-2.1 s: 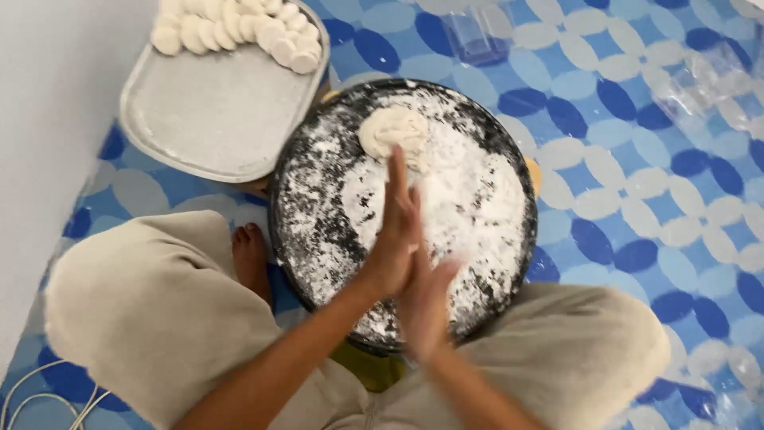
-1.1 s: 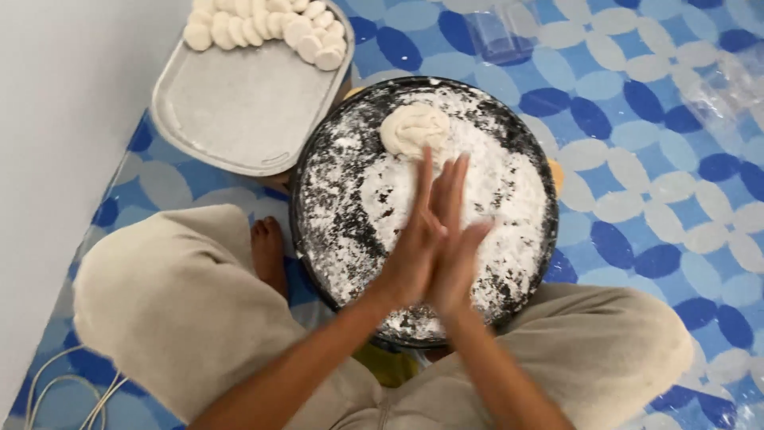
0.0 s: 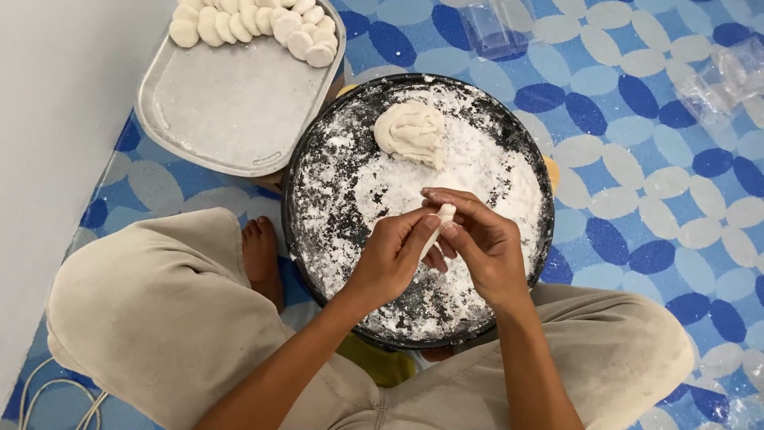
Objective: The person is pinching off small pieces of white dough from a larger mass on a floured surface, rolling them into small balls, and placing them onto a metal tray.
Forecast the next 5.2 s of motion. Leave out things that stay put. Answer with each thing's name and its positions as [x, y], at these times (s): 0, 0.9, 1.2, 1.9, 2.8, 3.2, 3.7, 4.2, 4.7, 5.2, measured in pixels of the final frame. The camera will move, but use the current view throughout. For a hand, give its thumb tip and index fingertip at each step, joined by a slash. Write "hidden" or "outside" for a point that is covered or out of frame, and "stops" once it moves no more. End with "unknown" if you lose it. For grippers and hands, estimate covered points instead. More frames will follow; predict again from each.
small piece of white dough: [439, 226] [454, 216] [457, 223] [422, 218] [417, 214] [422, 219] [437, 245] [454, 239] [440, 227] [439, 223]
left hand: [437, 218]/[459, 229] [449, 228]/[458, 221] [446, 229]/[457, 225] [419, 207]/[431, 196] [421, 222]/[422, 187] [430, 221]/[431, 193] [441, 256]/[441, 230] [444, 222]/[419, 268] [428, 220]/[423, 259] [426, 218]/[422, 254]
right hand: [440, 228]/[433, 199] [457, 212]/[453, 205] [448, 219]/[444, 214] [430, 225]/[423, 209] [402, 244]/[412, 189] [402, 245]/[416, 186] [448, 239]/[452, 251] [494, 216]/[457, 250] [448, 217]/[449, 254] [440, 229]/[431, 257]

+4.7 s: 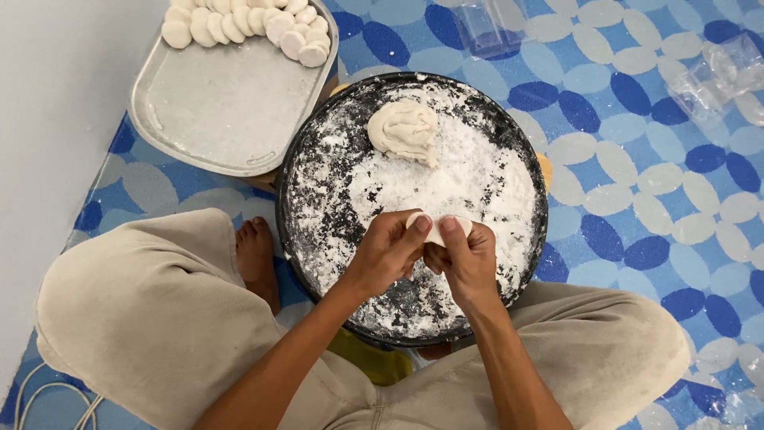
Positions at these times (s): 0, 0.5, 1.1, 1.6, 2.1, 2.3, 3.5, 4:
small piece of white dough: [438, 227] [437, 223] [428, 238] [426, 226] [446, 225] [438, 218] [426, 224] [425, 221]
left hand: [426, 220]/[421, 259] [424, 218]/[420, 254] [431, 234]/[424, 231] [428, 223]/[429, 217] [440, 243]/[449, 205] [426, 241]/[428, 181] [429, 231]/[420, 241] [424, 219]/[421, 250]
right hand: [447, 217]/[447, 253] [438, 229]/[430, 257] [445, 219]/[439, 257] [449, 215]/[438, 250] [442, 223]/[425, 236] [443, 220]/[426, 234] [437, 231]/[449, 268] [438, 224]/[428, 259]

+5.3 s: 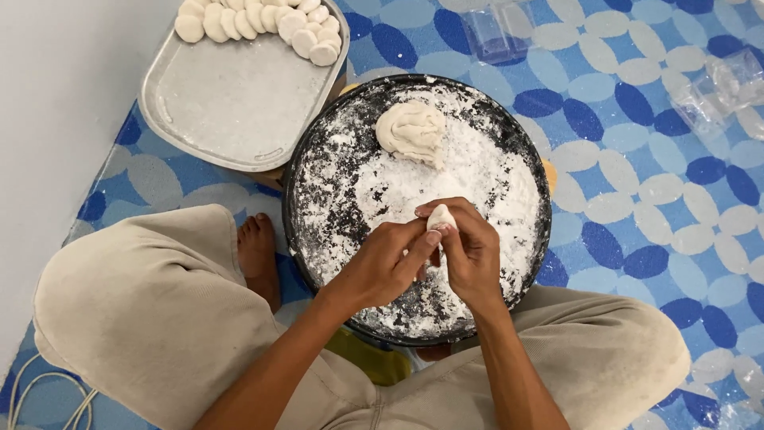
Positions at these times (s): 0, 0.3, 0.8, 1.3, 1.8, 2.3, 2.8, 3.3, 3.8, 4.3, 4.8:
small piece of white dough: [439, 221] [446, 220] [437, 238] [431, 231] [425, 236] [433, 218] [420, 220] [422, 221] [397, 208] [427, 234] [434, 224]
left hand: [430, 234]/[438, 254] [434, 226]/[446, 248] [428, 242]/[435, 258] [434, 227]/[443, 245] [422, 215]/[439, 237] [427, 220]/[445, 214] [413, 205]/[423, 212] [417, 210]/[434, 211] [408, 202]/[395, 173] [442, 249]/[447, 215] [429, 217]/[447, 209]
right hand: [438, 219]/[420, 223] [452, 216]/[420, 209] [439, 213]/[409, 223] [439, 219]/[421, 180] [408, 237]/[410, 194] [435, 220]/[451, 177] [422, 228]/[412, 193] [422, 219]/[420, 213] [410, 228]/[409, 192] [405, 252]/[412, 207] [432, 216]/[427, 202]

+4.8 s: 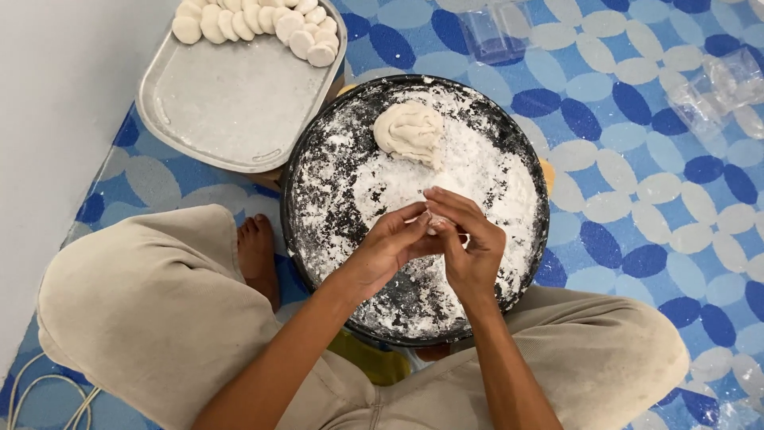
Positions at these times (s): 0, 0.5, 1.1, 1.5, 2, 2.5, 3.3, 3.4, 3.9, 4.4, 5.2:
small piece of white dough: [434, 223] [435, 229] [427, 224] [417, 221] [420, 229] [424, 229] [424, 223] [423, 224] [420, 223] [429, 225] [428, 224]
left hand: [429, 216]/[447, 208] [434, 220]/[450, 223] [420, 210]/[438, 227] [419, 214]/[428, 229] [416, 208]/[441, 217] [426, 220]/[448, 214] [417, 213]/[446, 197] [417, 215]/[441, 197] [413, 206]/[434, 197] [424, 209]/[450, 196] [413, 202]/[443, 198]
right hand: [432, 216]/[428, 201] [436, 212]/[424, 204] [426, 210]/[411, 192] [424, 230]/[454, 172] [419, 220]/[446, 194] [421, 228]/[419, 181] [416, 228]/[411, 203] [420, 236]/[417, 226] [407, 235]/[408, 207] [440, 217]/[411, 196] [426, 236]/[414, 218]

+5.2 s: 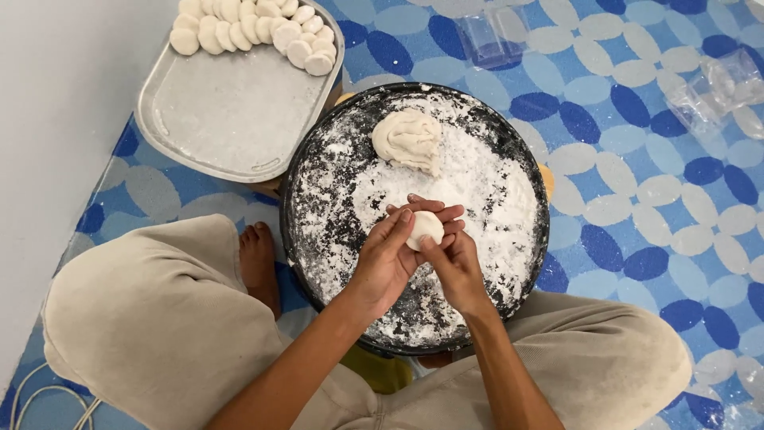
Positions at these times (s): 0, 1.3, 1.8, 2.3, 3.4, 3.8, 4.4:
small piece of white dough: [424, 231] [424, 230] [441, 259] [435, 256] [436, 255] [428, 276] [439, 263]
left hand: [409, 209]/[439, 204] [423, 227]/[428, 211] [434, 260]/[443, 249] [437, 262]/[434, 268] [438, 267]/[444, 250] [431, 286]/[430, 278] [433, 258]/[433, 267]
right hand: [422, 242]/[410, 225] [411, 247]/[429, 206] [404, 270]/[434, 183] [406, 260]/[459, 173] [394, 245]/[413, 209] [404, 280]/[408, 209] [405, 263]/[451, 177]

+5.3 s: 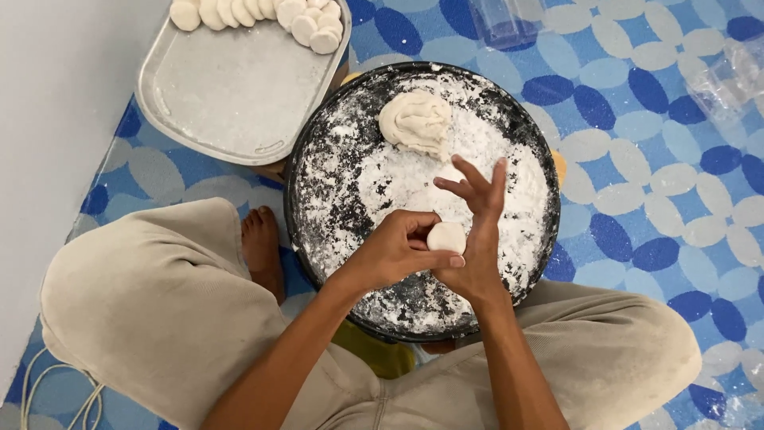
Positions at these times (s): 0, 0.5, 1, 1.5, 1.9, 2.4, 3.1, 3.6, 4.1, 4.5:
small piece of white dough: [446, 241] [440, 238] [449, 244] [440, 244] [444, 246] [436, 250] [420, 234] [433, 215] [417, 213] [418, 214]
left hand: [445, 260]/[443, 251] [435, 246]/[442, 239] [440, 238]/[452, 242] [441, 254]/[447, 241] [437, 242]/[444, 242] [435, 266]/[440, 259] [425, 242]/[428, 231] [419, 234]/[425, 182] [422, 220]/[422, 215] [426, 226]/[422, 207]
right hand: [416, 244]/[501, 160] [409, 236]/[447, 163] [418, 238]/[484, 156] [426, 238]/[420, 185] [411, 231]/[419, 194] [407, 238]/[416, 204] [424, 245]/[432, 179] [427, 237]/[443, 196] [428, 230]/[434, 220] [435, 225]/[432, 213]

